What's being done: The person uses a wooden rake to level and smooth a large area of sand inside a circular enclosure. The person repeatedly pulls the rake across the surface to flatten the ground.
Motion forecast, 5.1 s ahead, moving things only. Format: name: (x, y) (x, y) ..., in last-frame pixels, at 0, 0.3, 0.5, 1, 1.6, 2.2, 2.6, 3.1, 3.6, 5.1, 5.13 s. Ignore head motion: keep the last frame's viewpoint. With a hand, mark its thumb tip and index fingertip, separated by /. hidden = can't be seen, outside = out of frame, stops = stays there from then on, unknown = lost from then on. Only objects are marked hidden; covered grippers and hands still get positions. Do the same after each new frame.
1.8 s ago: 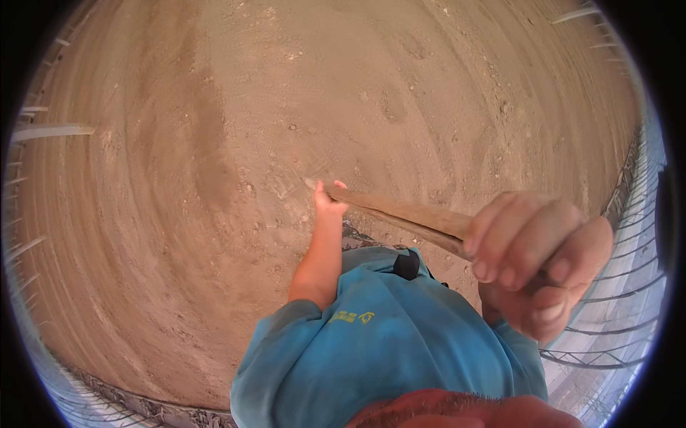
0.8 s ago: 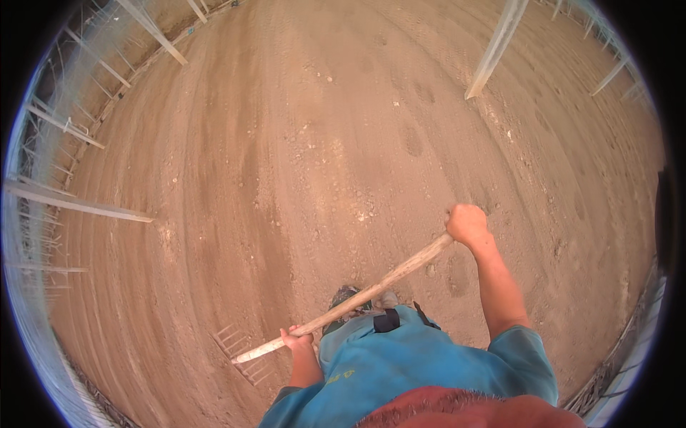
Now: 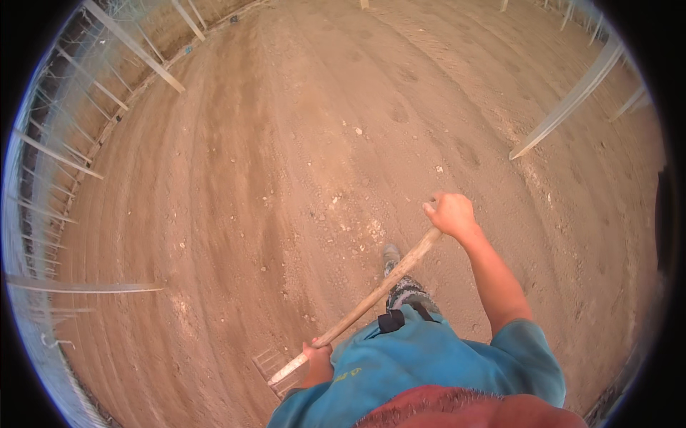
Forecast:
wooden-handled rake: (345, 322) (328, 240) (319, 189) (287, 107) (280, 56) (274, 34) (271, 23) (269, 11) (264, 5) outside outside
left hand: (301, 342)/(311, 338) (287, 291)/(297, 286) (280, 257)/(291, 250) (260, 164)/(270, 161) (254, 99)/(262, 99) (255, 69)/(263, 69) (253, 49)/(259, 50) (253, 33)/(258, 34) (252, 25)/(256, 25) (259, 2)/(262, 4) (260, 2)/(262, 3)
right hand: (427, 206)/(435, 203) (378, 111)/(386, 113) (346, 78)/(354, 81) (313, 33)/(319, 34) (304, 10)/(309, 11) (288, 0)/(291, 1) outside outside outside outside outside

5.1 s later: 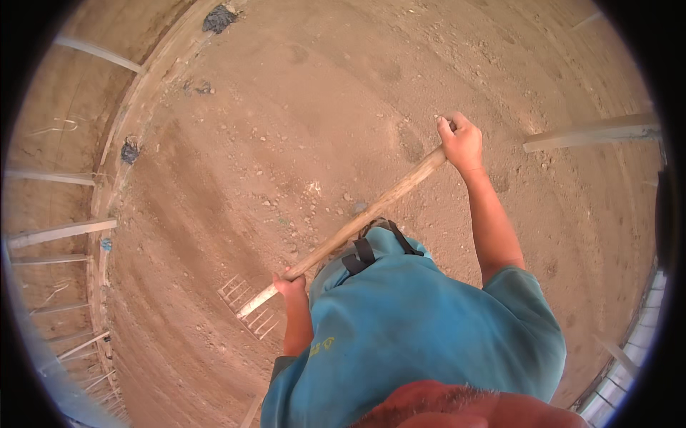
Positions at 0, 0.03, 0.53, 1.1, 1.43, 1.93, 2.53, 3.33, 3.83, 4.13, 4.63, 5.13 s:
wooden-handled rake: (324, 250) (316, 240) (271, 137) (287, 71) (305, 47) (320, 32) (265, 15) (248, 27) (313, 35) (360, 46) (344, 33) outside
left hand: (271, 275)/(283, 269) (267, 269)/(279, 264) (240, 167)/(251, 166) (276, 80)/(279, 82) (313, 56)/(316, 58) (334, 42)/(336, 44) (277, 20)/(277, 23) (265, 35)/(257, 40) (330, 46)/(323, 52) (396, 53)/(394, 57) (373, 41)/(373, 42) (303, 5)/(304, 6)
right hand: (439, 123)/(441, 123) (434, 113)/(437, 114) (407, 41)/(412, 45) (405, 47)/(412, 53) (430, 49)/(437, 53) (427, 32)/(439, 38) (302, 12)/(312, 16) (277, 27)/(285, 27) (366, 38)/(372, 39) (445, 59)/(449, 60) (415, 39)/(420, 41) outside/(327, 1)

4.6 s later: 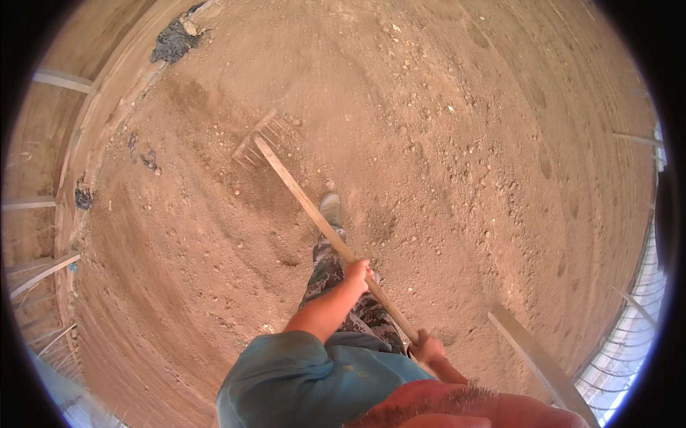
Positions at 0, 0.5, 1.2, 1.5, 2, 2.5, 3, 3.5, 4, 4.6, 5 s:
wooden-handled rake: (330, 232) (256, 115) (342, 188) (395, 244) (395, 200) (320, 108) (279, 51) (290, 57) (323, 97) (306, 42) (323, 71)
left hand: (370, 260)/(368, 265) (278, 120)/(279, 123) (355, 191)/(353, 197) (413, 254)/(411, 261) (412, 210)/(409, 216) (346, 122)/(343, 125) (304, 65)/(296, 69) (305, 76)/(301, 79) (353, 121)/(349, 126) (327, 62)/(319, 67) (348, 92)/(343, 97)
right hand: (412, 347)/(419, 339) (307, 179)/(314, 176) (433, 312)/(438, 304) (477, 358)/(481, 353) (474, 333)/(476, 329) (427, 242)/(431, 239) (337, 111)/(341, 131) (332, 99)/(330, 114) (390, 192)/(395, 198) (342, 77)/(340, 89) (377, 149)/(381, 161)

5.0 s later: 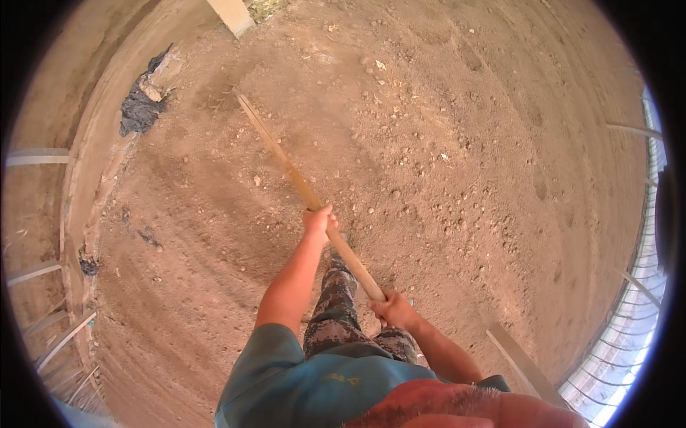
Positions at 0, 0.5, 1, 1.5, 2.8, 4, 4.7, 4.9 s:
wooden-handled rake: (305, 193) (314, 183) (313, 189) (374, 267) (304, 273) (370, 347) (350, 356) (290, 349)
left hand: (336, 205)/(331, 210) (330, 189)/(337, 200) (333, 193)/(328, 196) (380, 261)/(376, 265) (319, 265)/(317, 268) (382, 342)/(369, 341) (363, 360)/(363, 362) (303, 337)/(299, 336)
right hand: (370, 299)/(375, 302) (398, 297)/(406, 290) (374, 281)/(380, 272) (427, 359)/(431, 354) (367, 358)/(375, 351) (423, 411)/(427, 406) (401, 413)/(406, 408) (342, 400)/(348, 394)

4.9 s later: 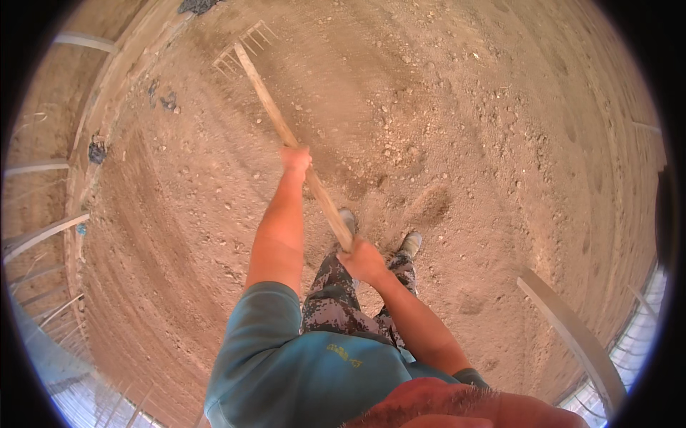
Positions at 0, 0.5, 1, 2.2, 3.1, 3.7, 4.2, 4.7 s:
wooden-handled rake: (289, 139) (284, 163) (366, 255) (414, 178) (475, 290) (483, 264) (499, 118) (499, 189)
left hand: (309, 148)/(303, 151) (302, 177)/(286, 171) (379, 253)/(365, 252) (420, 183)/(412, 183) (479, 289)/(466, 288) (489, 272)/(485, 273) (494, 127)/(492, 130) (484, 193)/(478, 193)
right hand: (345, 255)/(356, 249) (336, 292)/(348, 286) (431, 370)/(437, 365) (457, 274)/(461, 266) (512, 371)/(514, 366) (523, 346)/(522, 340) (526, 184)/(521, 182) (531, 303)/(532, 299)

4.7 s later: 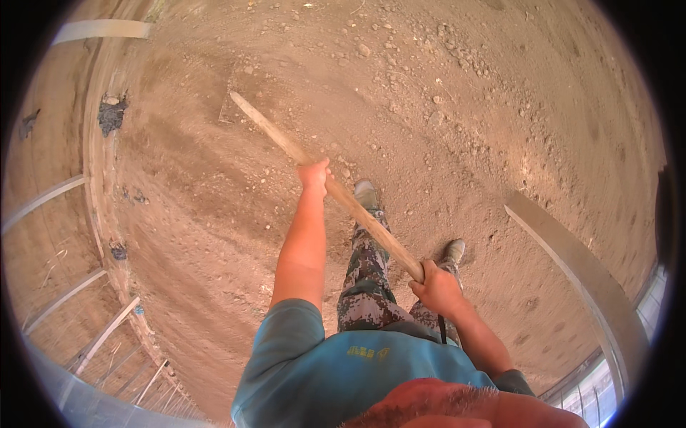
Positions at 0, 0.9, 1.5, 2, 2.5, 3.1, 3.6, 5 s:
wooden-handled rake: (302, 159) (460, 303) (343, 274) (287, 279) (363, 309) (425, 324) (274, 307) (386, 342)
left hand: (327, 158)/(322, 161) (480, 308)/(467, 309) (359, 258)/(359, 261) (310, 272)/(297, 269) (380, 296)/(366, 296) (454, 337)/(443, 335) (292, 296)/(291, 297) (401, 330)/(389, 329)
right hand: (411, 283)/(423, 273) (519, 382)/(523, 379) (444, 346)/(446, 337) (343, 331)/(350, 321) (439, 377)/(444, 370) (488, 391)/(493, 387) (338, 348)/(345, 340) (451, 387)/(455, 380)

